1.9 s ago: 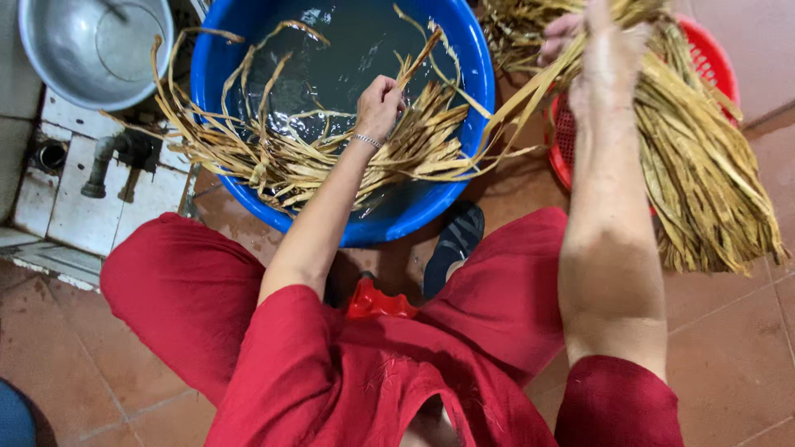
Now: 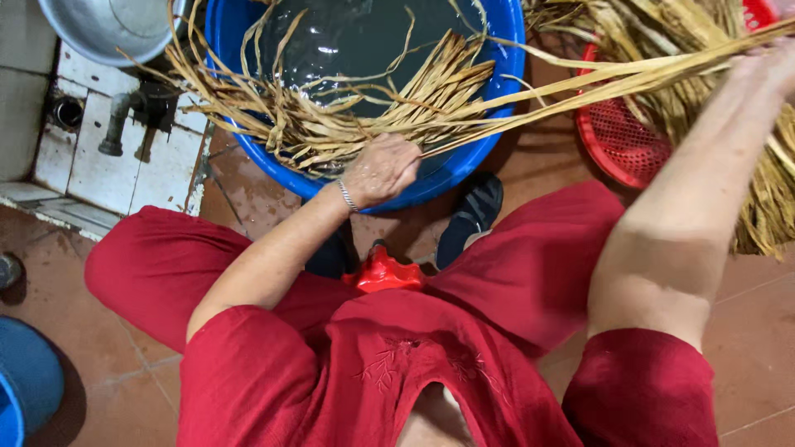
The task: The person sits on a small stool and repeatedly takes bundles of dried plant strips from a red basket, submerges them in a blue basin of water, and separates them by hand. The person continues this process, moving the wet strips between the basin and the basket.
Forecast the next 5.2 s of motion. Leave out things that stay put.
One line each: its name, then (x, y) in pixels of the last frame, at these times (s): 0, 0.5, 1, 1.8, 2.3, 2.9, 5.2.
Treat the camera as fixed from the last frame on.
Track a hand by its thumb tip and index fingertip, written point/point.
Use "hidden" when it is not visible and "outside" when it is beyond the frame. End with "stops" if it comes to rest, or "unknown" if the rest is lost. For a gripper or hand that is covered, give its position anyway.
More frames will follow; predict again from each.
gathered bundle of tan plant strips: (640, 77) hidden hidden outside outside (651, 42) (608, 53)
loose pile of tan plant strips: (354, 128) (354, 128) (354, 128) (354, 128) (354, 128) (354, 128) (315, 107)
left hand: (415, 166)/(414, 160) (360, 174)/(356, 171) (398, 89)/(405, 89) (506, 38)/(505, 29) outside (484, 132)/(478, 131) (338, 149)/(330, 107)

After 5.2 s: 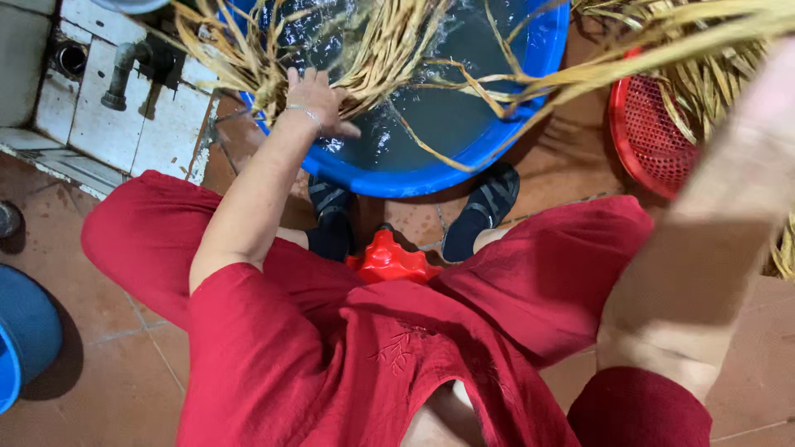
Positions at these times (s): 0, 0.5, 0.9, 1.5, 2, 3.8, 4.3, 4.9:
gathered bundle of tan plant strips: (658, 52) (603, 10) outside outside outside hidden (631, 46) outside
loose pile of tan plant strips: (335, 84) (358, 54) stops
left hand: (353, 127)/(347, 82) (412, 41)/(409, 37) (440, 3)/(440, 4) (509, 6)/outside outside (398, 86)/(404, 80) (445, 43)/(439, 41) (539, 7)/(549, 10)

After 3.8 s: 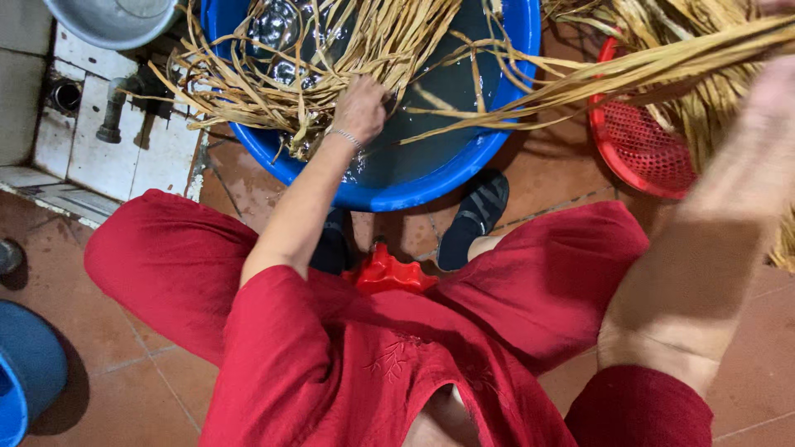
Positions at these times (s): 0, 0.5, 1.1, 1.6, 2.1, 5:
gathered bundle of tan plant strips: hidden (602, 52) outside (573, 1) (639, 15) hidden
left hand: (383, 102)/(388, 96) (425, 57)/(419, 56) (510, 20)/(520, 22) outside (502, 105)/(498, 110) (406, 91)/(403, 83)

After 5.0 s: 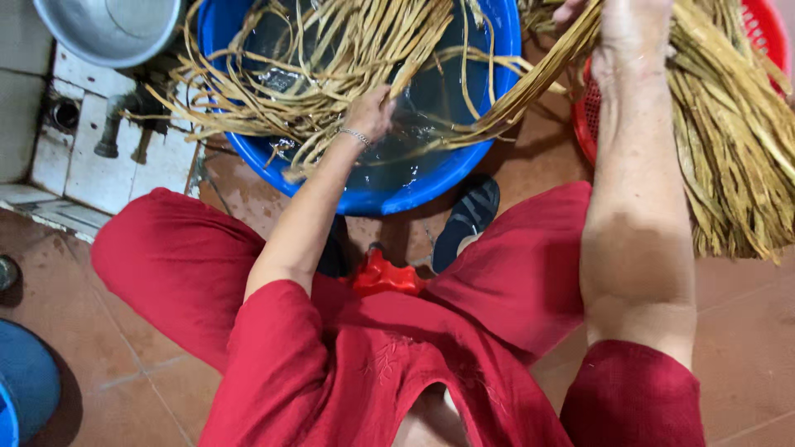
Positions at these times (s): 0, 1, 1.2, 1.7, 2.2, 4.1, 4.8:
gathered bundle of tan plant strips: hidden outside outside outside outside (647, 91) (541, 58)
left hand: (399, 100)/(396, 93) outside outside outside outside (367, 168)/(369, 164) (411, 73)/(406, 73)

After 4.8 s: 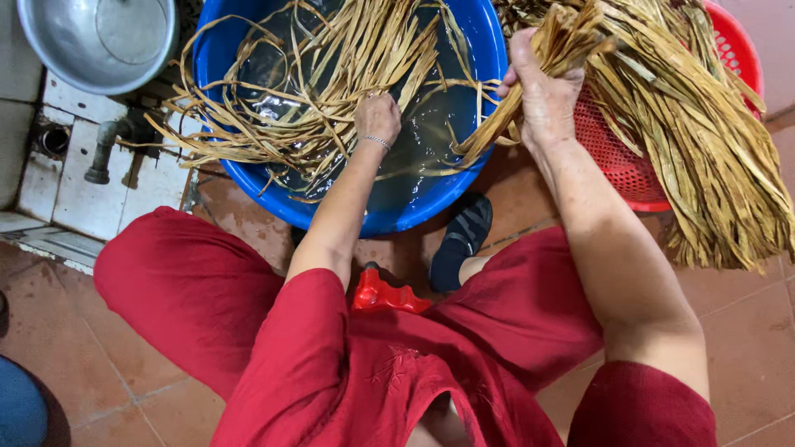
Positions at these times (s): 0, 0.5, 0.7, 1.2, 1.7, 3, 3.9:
gathered bundle of tan plant strips: (522, 89) (509, 80) (529, 70) (505, 75) (524, 51) (601, 97) (518, 59)
left hand: (400, 98)/(395, 99) (434, 94)/(435, 99) (452, 120)/(458, 112) (475, 59)/(481, 70) (501, 68)/(506, 85) (352, 183)/(353, 176) (507, 100)/(494, 55)
right hand: (517, 42)/(518, 42) (503, 36)/(513, 38) (519, 25)/(519, 20) (485, 49)/(486, 37) (527, 5)/(517, 13) (726, 23)/(732, 23) outside/(515, 3)

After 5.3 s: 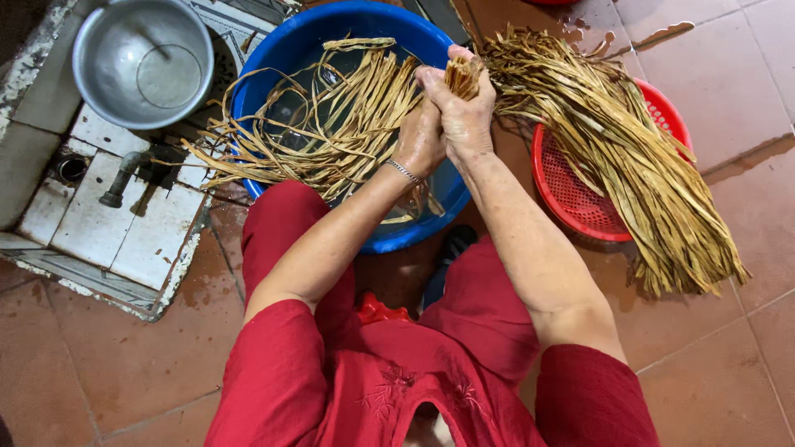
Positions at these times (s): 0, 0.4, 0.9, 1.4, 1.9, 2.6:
gathered bundle of tan plant strips: (453, 99) (480, 107) (508, 109) (420, 118) (395, 195) (352, 221)
left hand: (454, 119)/(443, 88) (447, 168)/(443, 159) (390, 135)/(387, 124) (317, 143)/(301, 111) (395, 216)/(383, 170) (404, 206)/(396, 196)
right hand: (431, 72)/(451, 46) (551, 6)/(542, 24) unknown

